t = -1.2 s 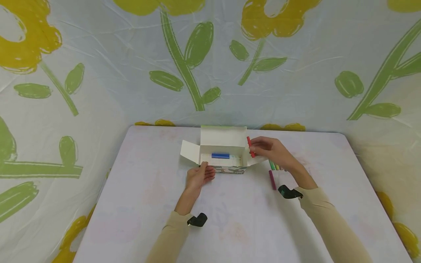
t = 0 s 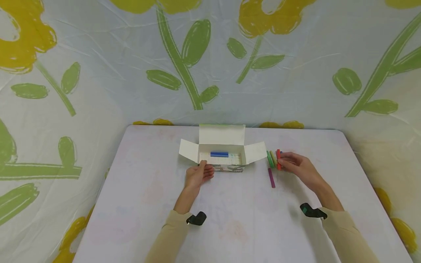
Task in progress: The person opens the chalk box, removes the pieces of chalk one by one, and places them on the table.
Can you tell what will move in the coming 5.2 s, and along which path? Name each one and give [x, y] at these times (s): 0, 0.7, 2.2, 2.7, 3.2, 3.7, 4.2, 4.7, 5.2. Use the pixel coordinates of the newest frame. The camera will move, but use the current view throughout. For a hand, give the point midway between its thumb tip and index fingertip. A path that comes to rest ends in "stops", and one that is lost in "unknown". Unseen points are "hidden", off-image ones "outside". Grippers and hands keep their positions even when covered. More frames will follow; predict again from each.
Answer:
red chalk stick: [278, 159] [280, 176] stops
right hand: [286, 159] [287, 175] [284, 149] [271, 140] [249, 141] [232, 149] [224, 154] [224, 155] [223, 163]

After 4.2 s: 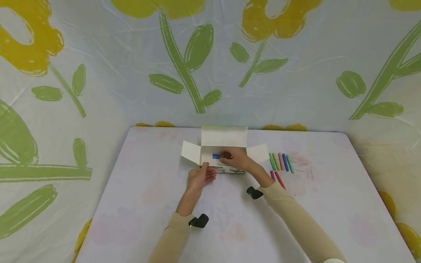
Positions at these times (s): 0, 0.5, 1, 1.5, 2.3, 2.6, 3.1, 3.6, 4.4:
brown chalk stick: hidden hidden hidden hidden [222, 159] [227, 153] [245, 149] [262, 146] [287, 163]
right hand: [227, 158] [227, 159] [226, 167] [226, 170] [231, 161] [238, 156] [254, 151] [271, 148] [295, 164]

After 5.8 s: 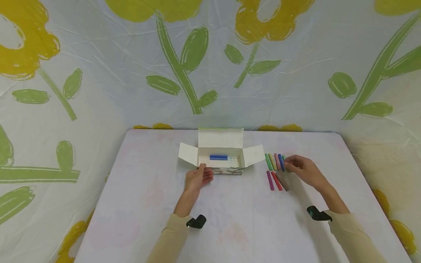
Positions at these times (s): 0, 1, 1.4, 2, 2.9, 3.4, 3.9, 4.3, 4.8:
light blue chalk stick: [218, 159] [218, 159] [218, 159] [218, 159] [218, 159] [215, 163] [215, 165] [218, 159] [230, 154]
right hand: [292, 163] [265, 141] [249, 142] [235, 150] [226, 160] [223, 164] [223, 165] [228, 162] [237, 156]

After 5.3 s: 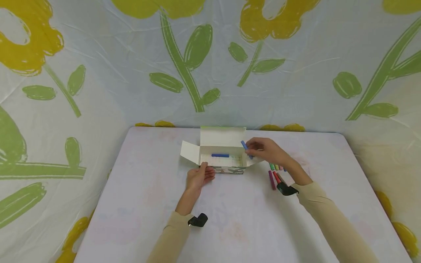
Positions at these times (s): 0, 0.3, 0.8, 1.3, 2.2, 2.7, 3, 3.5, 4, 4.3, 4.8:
light blue chalk stick: [247, 149] [258, 146] [277, 150] [288, 163] [287, 179] stops
right hand: [253, 150] [265, 146] [285, 150] [295, 163] [295, 180] [294, 167] [292, 160] [284, 147] [264, 140] [249, 144] [234, 150]

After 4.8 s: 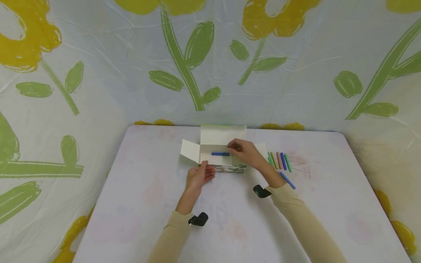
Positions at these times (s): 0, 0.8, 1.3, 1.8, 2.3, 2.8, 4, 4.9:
dark blue chalk stick: [220, 154] [218, 154] [219, 156] [217, 162] [217, 160] [224, 156] [263, 146] [289, 158]
right hand: [235, 149] [227, 157] [227, 158] [225, 162] [225, 161] [230, 157] [270, 146] [296, 157]

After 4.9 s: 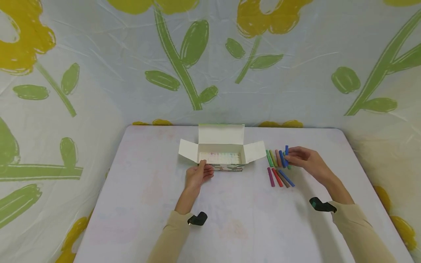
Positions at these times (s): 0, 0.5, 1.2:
dark blue chalk stick: [287, 156] [293, 169] [292, 177]
right hand: [294, 155] [300, 167] [298, 177]

